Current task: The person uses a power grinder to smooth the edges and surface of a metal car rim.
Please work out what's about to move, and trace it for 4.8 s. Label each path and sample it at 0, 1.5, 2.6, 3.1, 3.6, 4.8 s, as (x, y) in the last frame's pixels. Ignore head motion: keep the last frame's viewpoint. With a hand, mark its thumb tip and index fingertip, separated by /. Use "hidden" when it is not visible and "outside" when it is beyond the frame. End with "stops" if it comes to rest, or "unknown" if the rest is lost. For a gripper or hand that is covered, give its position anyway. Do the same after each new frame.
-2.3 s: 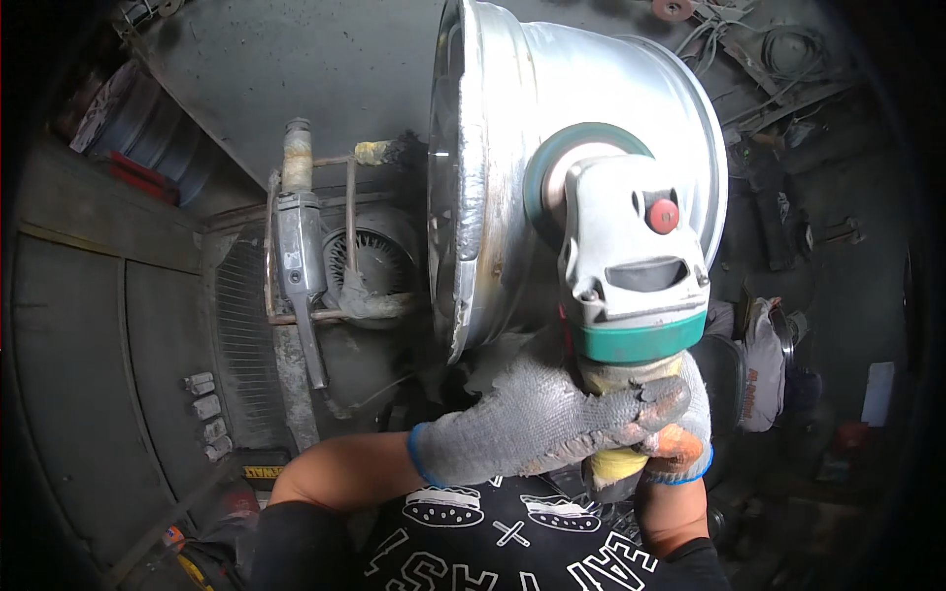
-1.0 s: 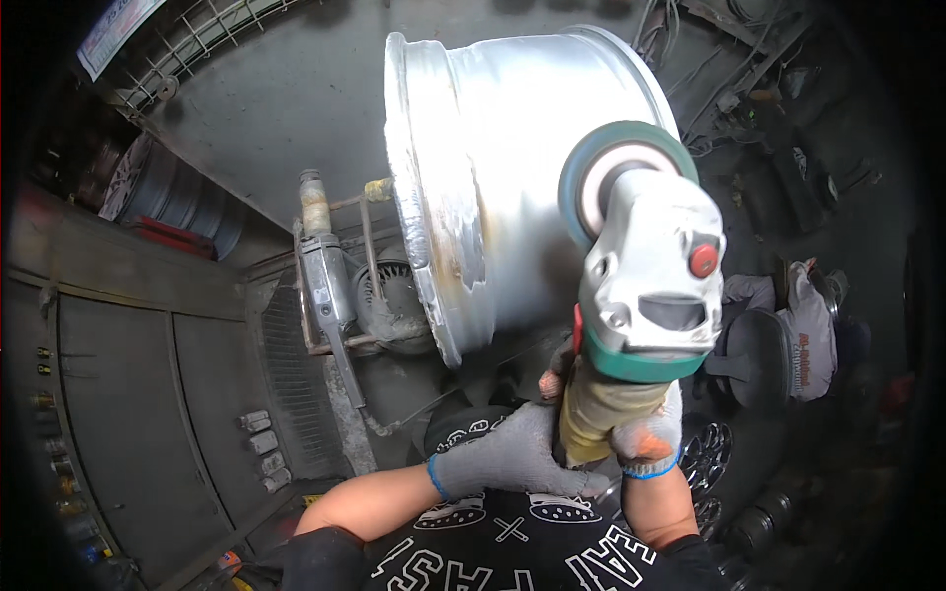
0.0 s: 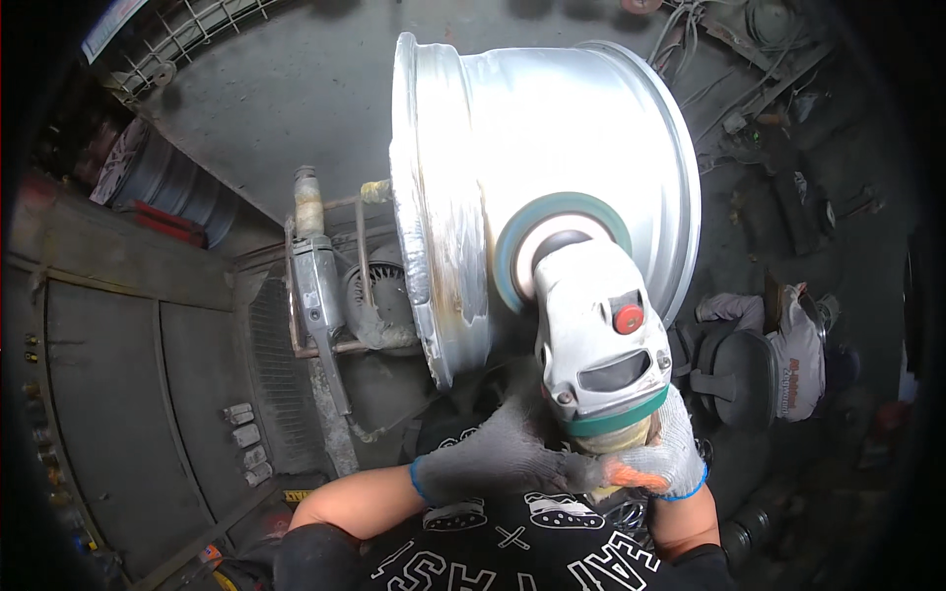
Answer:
silver and green angle grinder: (596, 343) (682, 232) (713, 203) (642, 247) (646, 273) (645, 186)
left hand: (610, 478)/(621, 379) (693, 412)/(682, 323) (717, 340)/(743, 305) (738, 323)/(749, 275) (696, 346)/(733, 334) (741, 294)/(761, 242)
right hand: (594, 467)/(596, 355) (707, 398)/(657, 277) (824, 327)/(716, 215) (773, 333)/(675, 242) (774, 339)/(665, 248) (737, 280)/(680, 122)

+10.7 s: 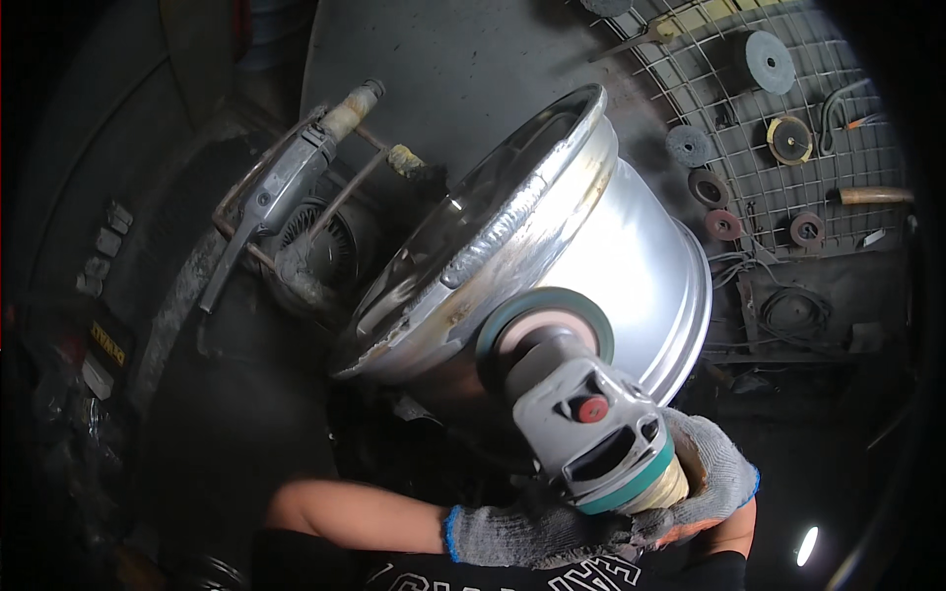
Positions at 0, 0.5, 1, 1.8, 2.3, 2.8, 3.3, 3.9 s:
silver and green angle grinder: (591, 426) (619, 399) (608, 430) (606, 420) (595, 446) (595, 452) (655, 395) (684, 353)
right hand: (645, 539)/(647, 407) (652, 546)/(637, 417) (642, 553)/(622, 428) (619, 552)/(609, 430) (632, 550)/(607, 436) (646, 552)/(623, 427) (704, 515)/(663, 404) (707, 473)/(699, 369)

